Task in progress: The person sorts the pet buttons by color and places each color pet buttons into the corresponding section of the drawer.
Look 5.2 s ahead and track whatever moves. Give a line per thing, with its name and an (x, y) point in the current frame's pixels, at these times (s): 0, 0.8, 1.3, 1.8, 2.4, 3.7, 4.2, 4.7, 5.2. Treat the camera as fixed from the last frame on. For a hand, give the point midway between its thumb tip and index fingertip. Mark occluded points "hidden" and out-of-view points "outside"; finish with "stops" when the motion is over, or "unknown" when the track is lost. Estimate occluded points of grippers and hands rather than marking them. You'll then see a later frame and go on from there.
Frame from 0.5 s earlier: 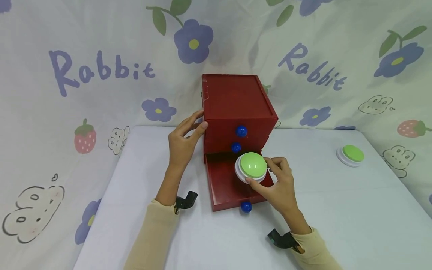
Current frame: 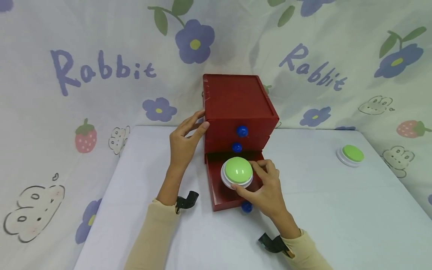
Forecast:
green pet button with white base: (237, 172) (224, 186) (232, 183) stops
green pet button with white base: (352, 154) (352, 154) (352, 154) (352, 154) (353, 153) (344, 151) (326, 151) (308, 157) (293, 162)
right hand: (233, 176) (225, 183) (280, 159) (322, 161) (346, 157) (341, 153) (322, 154) (304, 160) (288, 165)

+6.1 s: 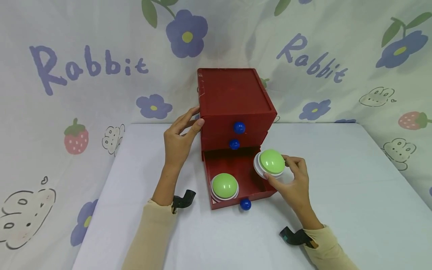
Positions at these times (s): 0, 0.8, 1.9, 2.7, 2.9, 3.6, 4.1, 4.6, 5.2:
green pet button with white base: (271, 163) (255, 171) (248, 171) stops
red drawer with blue knob: (240, 179) (240, 179) (239, 180) (237, 176) (236, 174) (234, 170) (233, 167) (233, 164) (232, 162)
right hand: (266, 166) (255, 170) (240, 211) (237, 202) (235, 199) (232, 193) (231, 185) (230, 180) (229, 176)

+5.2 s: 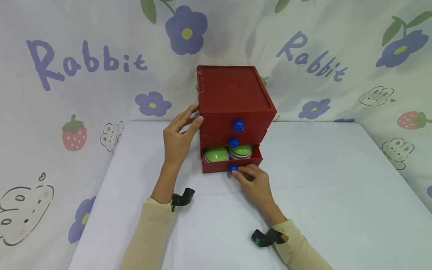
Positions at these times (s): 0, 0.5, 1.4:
right hand: (228, 174) (226, 170) (225, 163)

